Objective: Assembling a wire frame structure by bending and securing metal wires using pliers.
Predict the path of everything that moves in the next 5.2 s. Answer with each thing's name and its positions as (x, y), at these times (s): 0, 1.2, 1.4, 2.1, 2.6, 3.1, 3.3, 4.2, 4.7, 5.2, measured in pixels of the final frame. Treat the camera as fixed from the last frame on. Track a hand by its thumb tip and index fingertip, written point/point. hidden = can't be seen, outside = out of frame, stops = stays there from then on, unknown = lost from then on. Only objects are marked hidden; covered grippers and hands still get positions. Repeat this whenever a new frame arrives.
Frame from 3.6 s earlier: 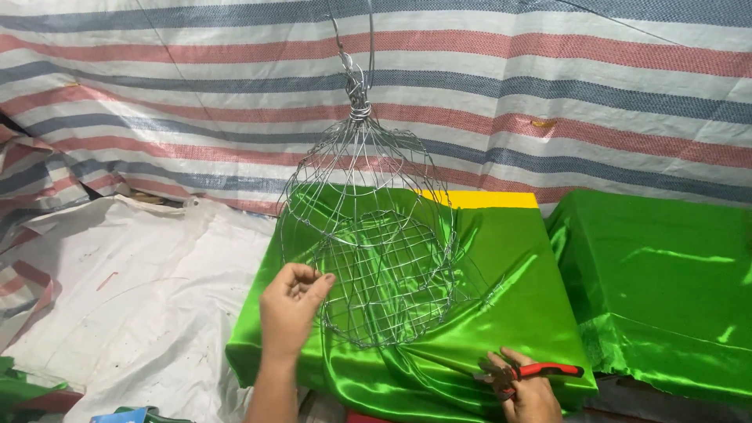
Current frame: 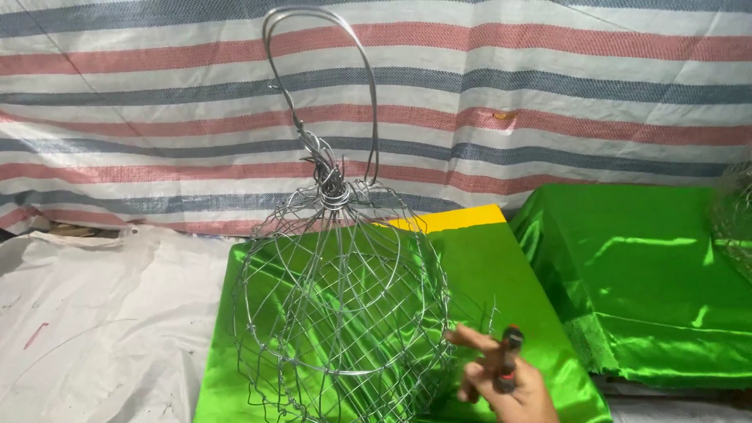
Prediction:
wire cage with hook: (341, 300) (328, 298) (330, 278) (330, 278) (330, 278) (330, 278) (330, 278) (350, 230) (344, 211) (373, 280)
red and black pliers: (509, 358) (492, 323) (542, 251) (539, 179) (534, 138) (521, 183) (473, 182) (465, 272) (456, 241) (475, 339)
green satin cloth: (394, 329) (394, 329) (383, 318) (377, 281) (383, 251) (390, 257) (383, 353) stops
left hand: (239, 390)/(215, 403) (220, 319)/(208, 339) (218, 311)/(212, 324) (194, 267)/(202, 280) (203, 273)/(202, 280) (244, 245)/(243, 231) (273, 233)/(255, 200) (249, 174)/(253, 184) (250, 167)/(243, 192) (294, 199)/(289, 213)
right hand: (476, 372)/(464, 334) (463, 324)/(450, 300) (512, 269)/(517, 268) (532, 198)/(535, 196) (530, 157)/(532, 157) (501, 201)/(498, 192) (454, 203)/(449, 189) (429, 254)/(428, 239) (433, 241)/(430, 220) (452, 336)/(441, 308)

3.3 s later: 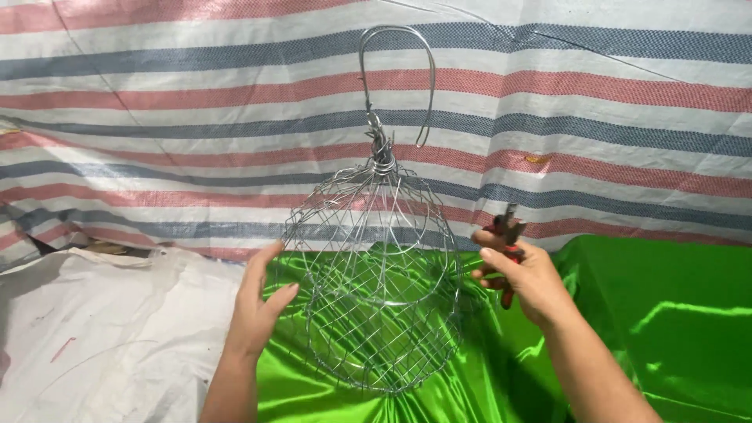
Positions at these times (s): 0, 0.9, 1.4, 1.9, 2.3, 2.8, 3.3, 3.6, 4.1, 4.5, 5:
wire cage with hook: (374, 273) (368, 296) (365, 270) (394, 342) (400, 347) (400, 347) (400, 347) (396, 341) (393, 361) (390, 357) (393, 363)
red and black pliers: (509, 244) (498, 319) (494, 293) (514, 398) (530, 416) (572, 413) (538, 401) outside stops
left hand: (295, 282)/(280, 243) (276, 224)/(279, 233) (277, 218)/(269, 242) (319, 248)/(313, 261) (296, 263)/(301, 253) outside outside/(447, 409) outside outside outside outside
right hand: (484, 254)/(478, 237) (459, 322)/(458, 304) (463, 304)/(460, 281) (482, 414)/(470, 378) outside/(485, 388) outside/(560, 422) (548, 420)/(545, 394) (547, 357)/(549, 297) (385, 234)/(370, 247) (384, 230)/(376, 264) (387, 234)/(377, 260)

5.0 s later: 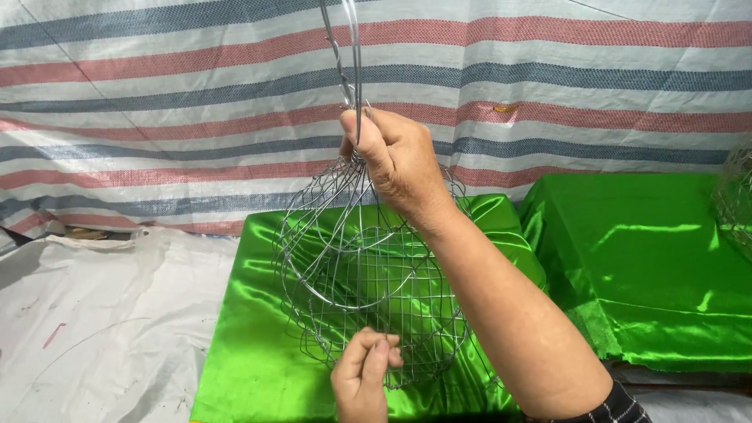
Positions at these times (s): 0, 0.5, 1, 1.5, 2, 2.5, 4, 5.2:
left hand: (381, 347)/(395, 350) (368, 359)/(381, 352) (400, 366)/(354, 322) (389, 340)/(385, 330) (385, 353)/(379, 348) (384, 346)/(382, 348) (402, 357)/(383, 347) (409, 377)/(373, 346)
right hand: (349, 117)/(347, 159) (349, 117)/(345, 159) (351, 120)/(343, 157) (350, 120)/(345, 160) (347, 119)/(340, 158) (350, 118)/(342, 155) (511, 331)/(494, 324) (424, 352)/(421, 321)

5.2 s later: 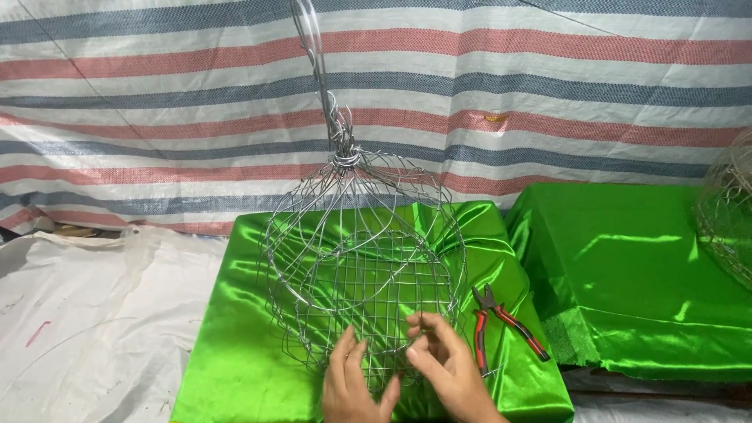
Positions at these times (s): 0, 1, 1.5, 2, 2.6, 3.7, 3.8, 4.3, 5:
wire cage with hook: (362, 268) (372, 273) (377, 273) (385, 287) (386, 286) (386, 298) (392, 295) (365, 264) (328, 259)
left hand: (397, 375)/(363, 343) (433, 240)/(413, 240) (436, 241)/(413, 244) (445, 255)/(423, 254) (365, 152)/(341, 118) (389, 128)/(369, 165) (391, 126)/(372, 160) (347, 41)/(333, 107) (294, 96)/(286, 123)
right hand: (412, 349)/(410, 319) (430, 344)/(427, 326) (440, 294)/(431, 283) (447, 313)/(441, 306) (456, 333)/(453, 306) (455, 331)/(454, 312) (479, 308)/(480, 284) (451, 306)/(438, 277) (378, 384)/(379, 374)

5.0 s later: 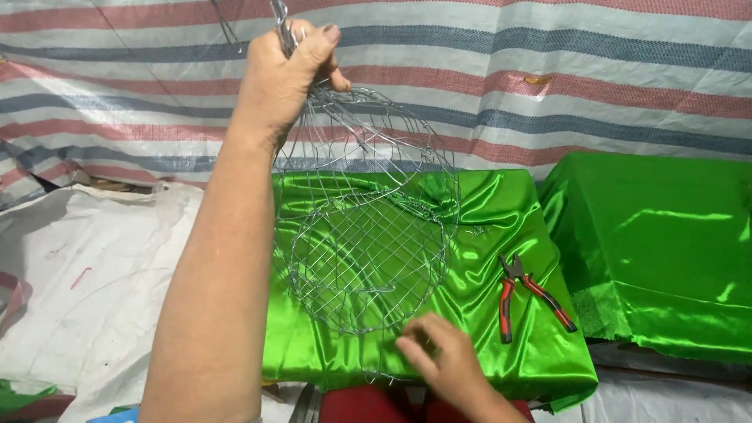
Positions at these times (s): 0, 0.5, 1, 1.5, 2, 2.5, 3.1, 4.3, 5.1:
wire cage with hook: (362, 211) (363, 208) (359, 207) (359, 213) (359, 213) (357, 213) (359, 213) (341, 213) (346, 248)
left hand: (335, 31)/(324, 62) (334, 27)/(330, 39) (322, 32)/(306, 59) (319, 34)/(316, 68) (319, 37)/(318, 72) (318, 41)/(308, 74) (321, 44)/(308, 73) outside/(265, 38) (273, 31)/(259, 89)
right hand: (401, 341)/(402, 332) (371, 399)/(362, 389) (393, 311)/(424, 271) (374, 305)/(413, 274) (371, 309)/(408, 274) (377, 301)/(399, 276) (383, 308)/(415, 275) (446, 293)/(457, 269) (465, 312)/(470, 290)

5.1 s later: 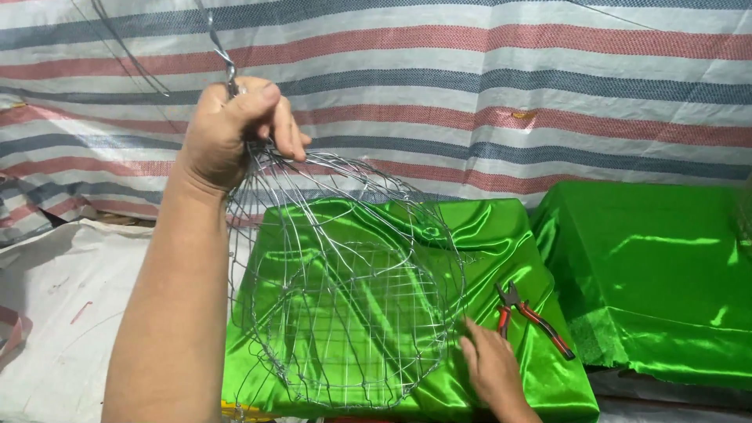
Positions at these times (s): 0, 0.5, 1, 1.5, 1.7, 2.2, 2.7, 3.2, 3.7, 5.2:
wire cage with hook: (343, 276) (346, 275) (350, 266) (353, 273) (349, 278) (355, 283) (352, 283) (352, 281) (342, 287) (337, 291)
left hand: (280, 90)/(267, 138) (309, 117)/(292, 141) (310, 119)/(295, 150) (307, 123)/(296, 154) (302, 134)/(303, 151) (288, 259)/(281, 240) (284, 255)/(291, 239) (275, 239)/(288, 230) (268, 286)/(275, 256) (273, 278)/(278, 285)
right hand: (463, 339)/(468, 316) (472, 291)/(466, 250) (452, 287)/(460, 250) (455, 303)/(461, 255) (458, 300)/(460, 253) (459, 297)/(461, 252) (459, 299)/(460, 252) (461, 302)/(458, 256) (436, 287)/(452, 244) (429, 262)/(402, 213)

